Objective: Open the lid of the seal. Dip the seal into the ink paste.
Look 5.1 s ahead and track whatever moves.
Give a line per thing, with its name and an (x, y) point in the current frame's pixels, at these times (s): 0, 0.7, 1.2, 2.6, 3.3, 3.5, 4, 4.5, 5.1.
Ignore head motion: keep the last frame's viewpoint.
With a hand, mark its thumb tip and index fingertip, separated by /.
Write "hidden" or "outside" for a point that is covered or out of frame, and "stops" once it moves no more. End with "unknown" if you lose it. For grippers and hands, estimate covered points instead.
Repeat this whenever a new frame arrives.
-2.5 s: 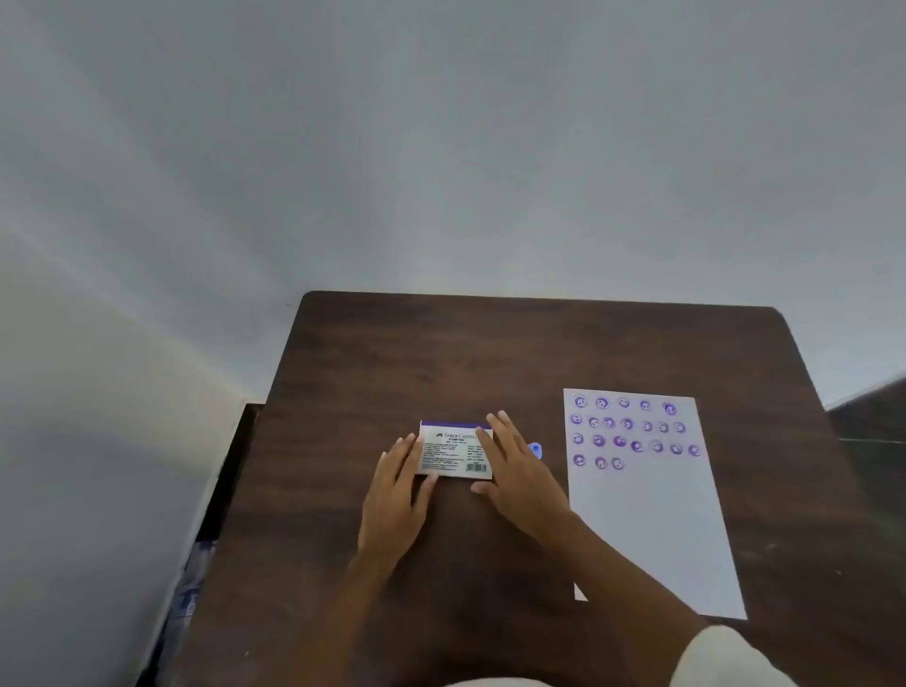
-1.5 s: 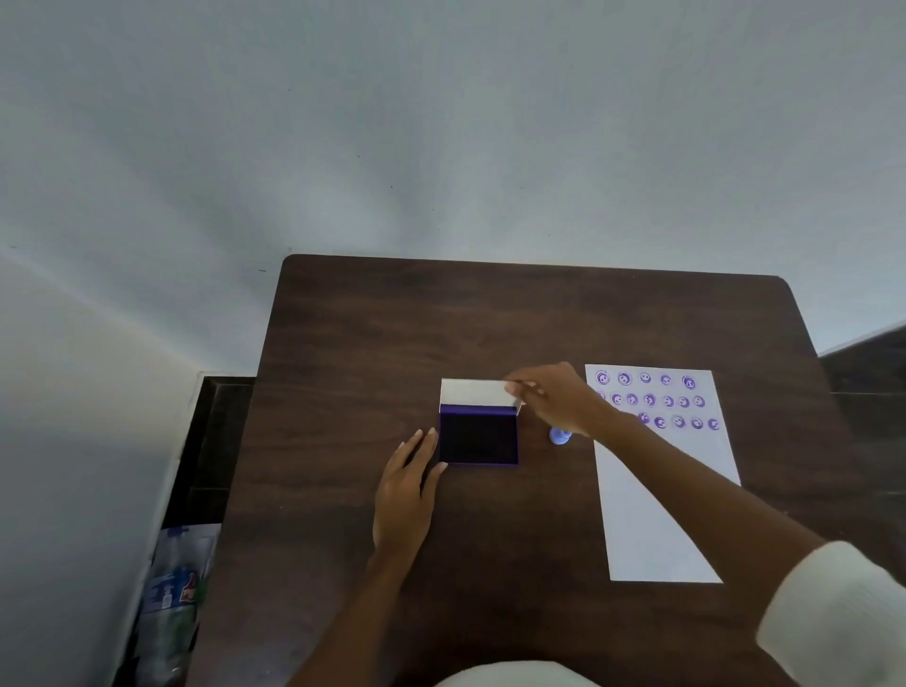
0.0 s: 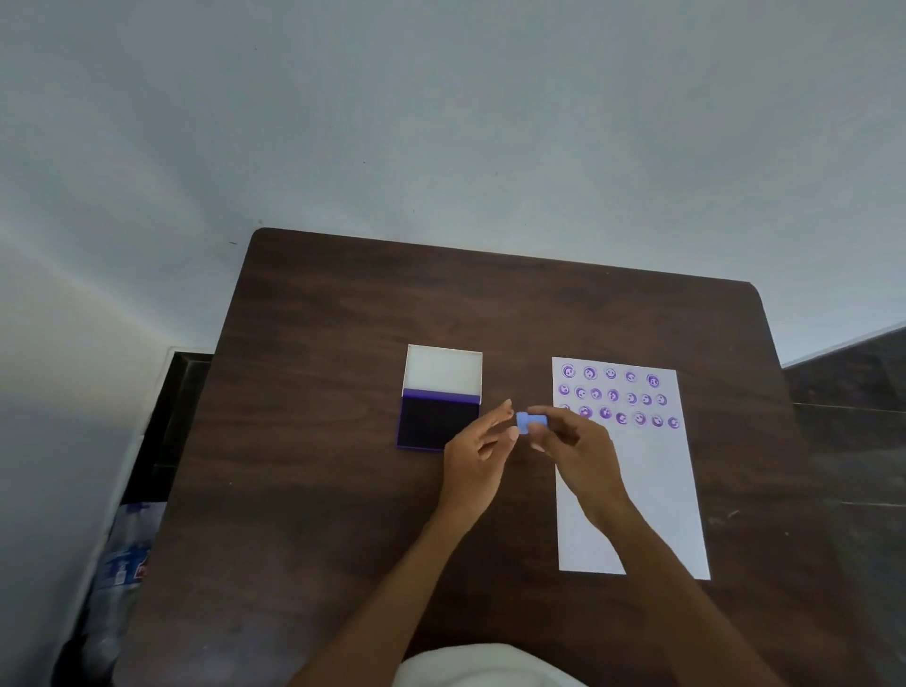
small blue seal stamp: (537, 422) (571, 427) (582, 444) (467, 442) (464, 441) (466, 442) (464, 446) (471, 440) (463, 443)
left hand: (516, 427)/(510, 405) (529, 428)/(522, 414) (529, 444)/(521, 430) (429, 453)/(400, 403) stops
right hand: (533, 423)/(531, 411) (569, 427)/(569, 417) (582, 446)/(581, 433) (464, 455)/(459, 434) (457, 461)/(455, 434) (460, 453)/(459, 437) (469, 473)/(458, 441) (467, 452)/(463, 425) (468, 470)/(460, 443)

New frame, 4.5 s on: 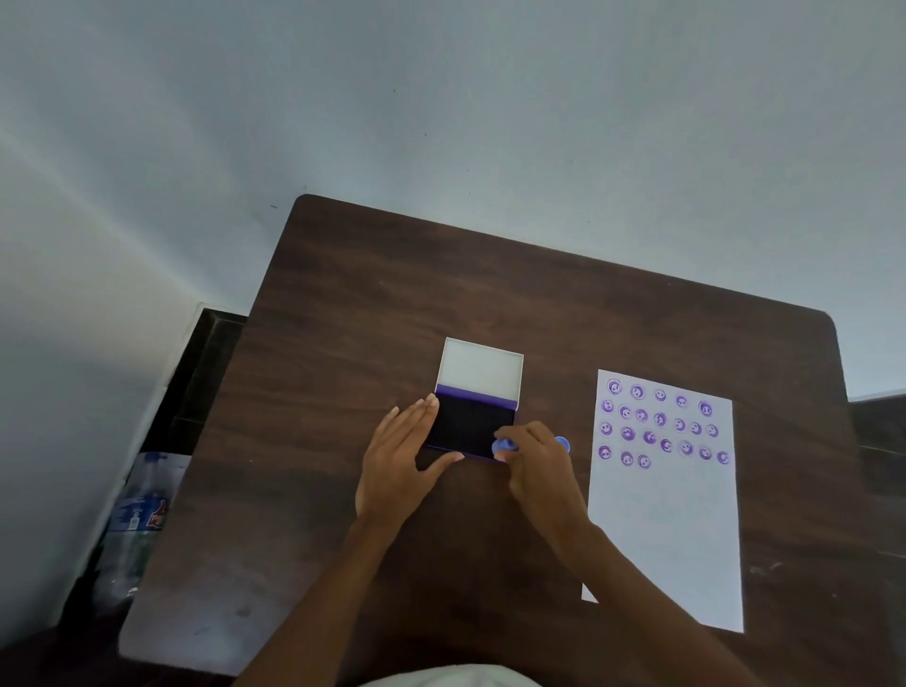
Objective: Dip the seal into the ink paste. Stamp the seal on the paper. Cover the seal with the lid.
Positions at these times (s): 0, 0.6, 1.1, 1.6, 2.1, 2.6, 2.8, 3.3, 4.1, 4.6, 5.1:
small blue seal stamp: (503, 448) (493, 449) (493, 451) (640, 478) (686, 473) (674, 468) (670, 467) (668, 465) (670, 466) (826, 479) (628, 467)
left hand: (456, 454)/(431, 400) (457, 450)/(432, 401) (457, 455)/(433, 402) (502, 484)/(492, 440) (598, 547)/(597, 508) (600, 550)/(596, 510) (600, 549)/(595, 510) (601, 547)/(599, 510) (605, 548)/(596, 511) (604, 540)/(603, 505) (546, 464)/(536, 428)
right hand: (498, 460)/(497, 432) (496, 479)/(491, 450) (491, 466)/(485, 444) (634, 474)/(641, 465) (680, 478)/(687, 465) (663, 474)/(671, 461) (667, 471)/(670, 464) (660, 475)/(664, 463) (656, 482)/(669, 460) (815, 469)/(821, 461) (620, 467)/(627, 453)

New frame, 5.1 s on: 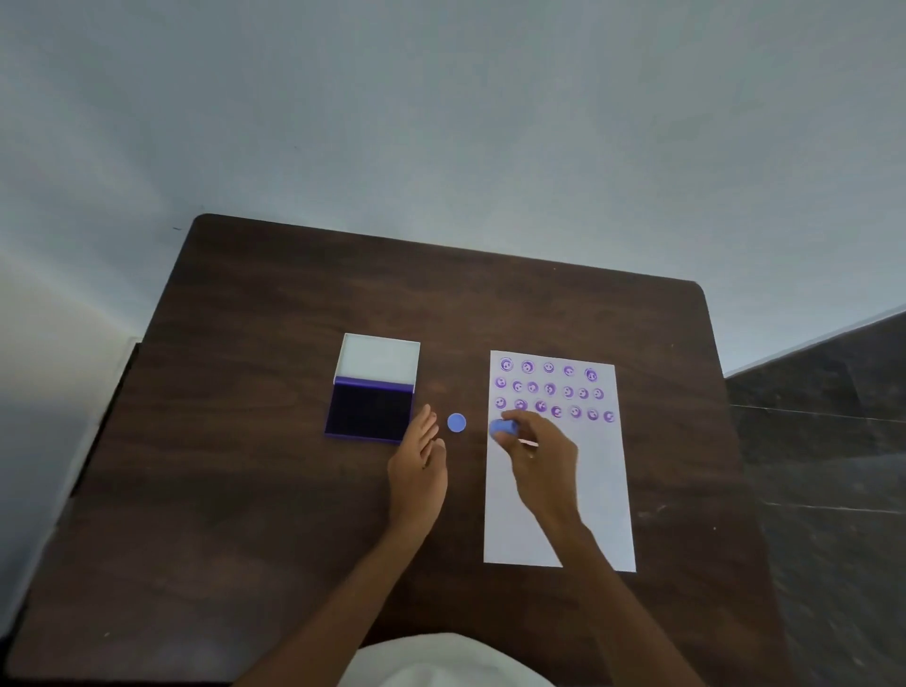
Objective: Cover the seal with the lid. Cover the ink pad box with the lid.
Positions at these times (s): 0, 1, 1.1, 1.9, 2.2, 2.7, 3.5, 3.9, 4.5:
ink pad box with hinged lid: (374, 385) (374, 385) (374, 385) (374, 385) (374, 385) (377, 387) (372, 400) (374, 410) (372, 416)
small blue seal stamp: (503, 428) (460, 422) stops
left hand: (436, 437)/(427, 406) (439, 437)/(432, 404) (440, 436)/(433, 403) (379, 417)/(391, 391) (311, 384)/(319, 368) (324, 367)/(329, 358) (318, 389)/(331, 375) (316, 421)/(325, 400) (325, 427)/(326, 407)
right hand: (499, 431)/(507, 417) (456, 433)/(466, 418) (456, 435)/(465, 420) (480, 418)/(486, 393) (431, 375)/(434, 367) (417, 363)/(422, 358) (424, 394)/(419, 373) (423, 444)/(418, 416) (408, 439)/(418, 415)

